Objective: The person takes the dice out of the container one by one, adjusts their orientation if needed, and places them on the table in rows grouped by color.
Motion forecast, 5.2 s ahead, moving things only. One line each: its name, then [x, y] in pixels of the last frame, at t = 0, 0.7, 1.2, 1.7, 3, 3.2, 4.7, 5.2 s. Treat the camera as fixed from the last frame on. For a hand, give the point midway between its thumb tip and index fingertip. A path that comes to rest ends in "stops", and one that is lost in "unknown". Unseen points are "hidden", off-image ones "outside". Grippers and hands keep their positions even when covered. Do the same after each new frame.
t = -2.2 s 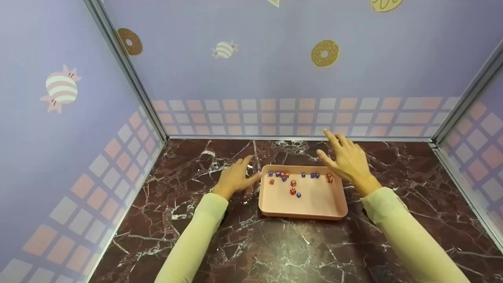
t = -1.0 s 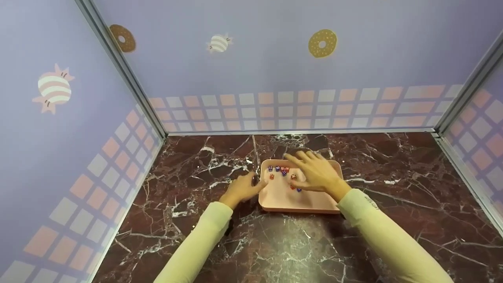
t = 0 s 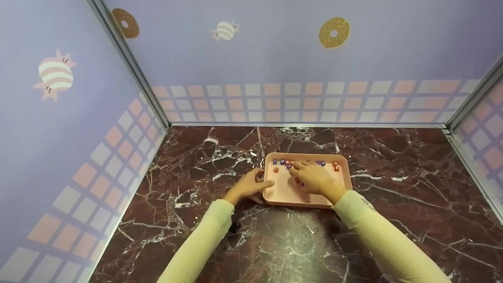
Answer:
red die: hidden hidden hidden [294, 176] hidden hidden [275, 211] [275, 211]
right hand: [293, 178] [296, 175] [298, 170] [289, 172] [271, 207] [272, 208] [287, 170] [294, 162]

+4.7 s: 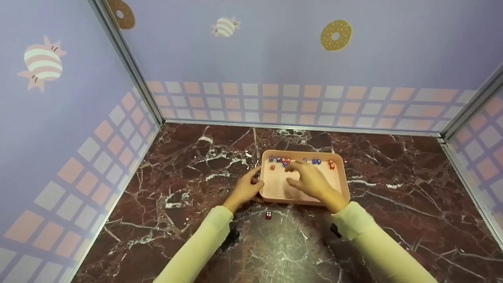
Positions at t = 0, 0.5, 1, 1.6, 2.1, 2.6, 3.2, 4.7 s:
red die: [295, 168] [295, 168] [295, 167] [296, 172] [294, 181] [295, 184] [284, 190] [284, 215]
right hand: [283, 173] [290, 165] [289, 165] [293, 173] [295, 180] [293, 186] [279, 189] [278, 213]

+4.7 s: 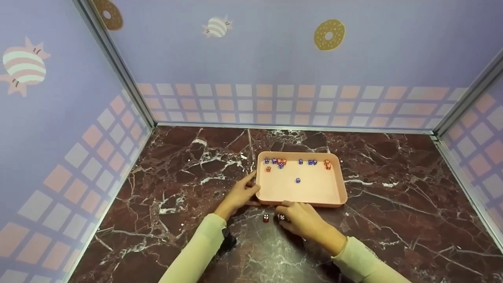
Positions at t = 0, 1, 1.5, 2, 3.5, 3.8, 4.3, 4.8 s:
red die: [268, 169] [268, 169] [268, 169] [268, 170] [287, 182] [295, 191] [298, 214] [300, 219]
right hand: [275, 216] [272, 175] [267, 168] [267, 171] [282, 179] [291, 189] [295, 215] [296, 218]

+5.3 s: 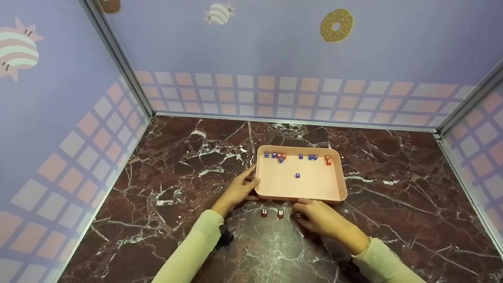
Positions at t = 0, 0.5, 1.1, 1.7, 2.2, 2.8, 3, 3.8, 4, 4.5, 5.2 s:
red die: [284, 156] [284, 156] [284, 156] [284, 156] [284, 156] [284, 156] [285, 157] [291, 167] [290, 169] [289, 173] [308, 189]
right hand: [294, 215] [286, 209] [286, 176] [288, 158] [285, 154] [279, 153] [283, 153] [289, 168] [291, 171] [286, 174] [303, 185]

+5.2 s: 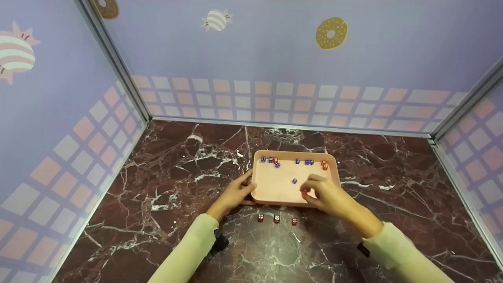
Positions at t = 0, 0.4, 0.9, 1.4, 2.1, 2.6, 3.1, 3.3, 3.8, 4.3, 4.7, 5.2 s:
red die: [304, 193] [312, 209] [309, 219] stops
red die: [276, 160] [276, 160] [276, 160] [276, 160] [276, 160] [276, 160] [276, 160] [276, 160] [276, 159] [276, 161] [274, 169] [277, 178]
right hand: [299, 190] [308, 206] [303, 217] [303, 219] [301, 212] [287, 170] [279, 157] [276, 156] [273, 160] [276, 160] [276, 171] [281, 179]

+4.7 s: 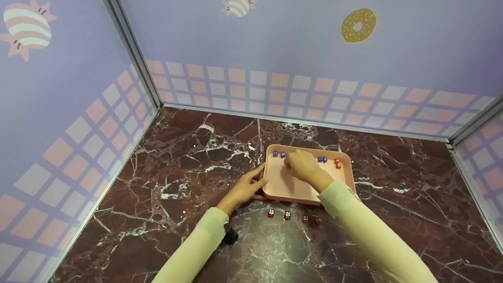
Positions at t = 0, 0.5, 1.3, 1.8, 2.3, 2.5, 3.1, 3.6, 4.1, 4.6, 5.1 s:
red die: [287, 164] [290, 174] [295, 180] [330, 198] [340, 226] [337, 226] stops
right hand: [289, 166] [293, 175] [293, 182] [326, 198] [340, 222] [338, 222] [333, 223] [332, 202] [339, 169] [334, 164] [336, 164]

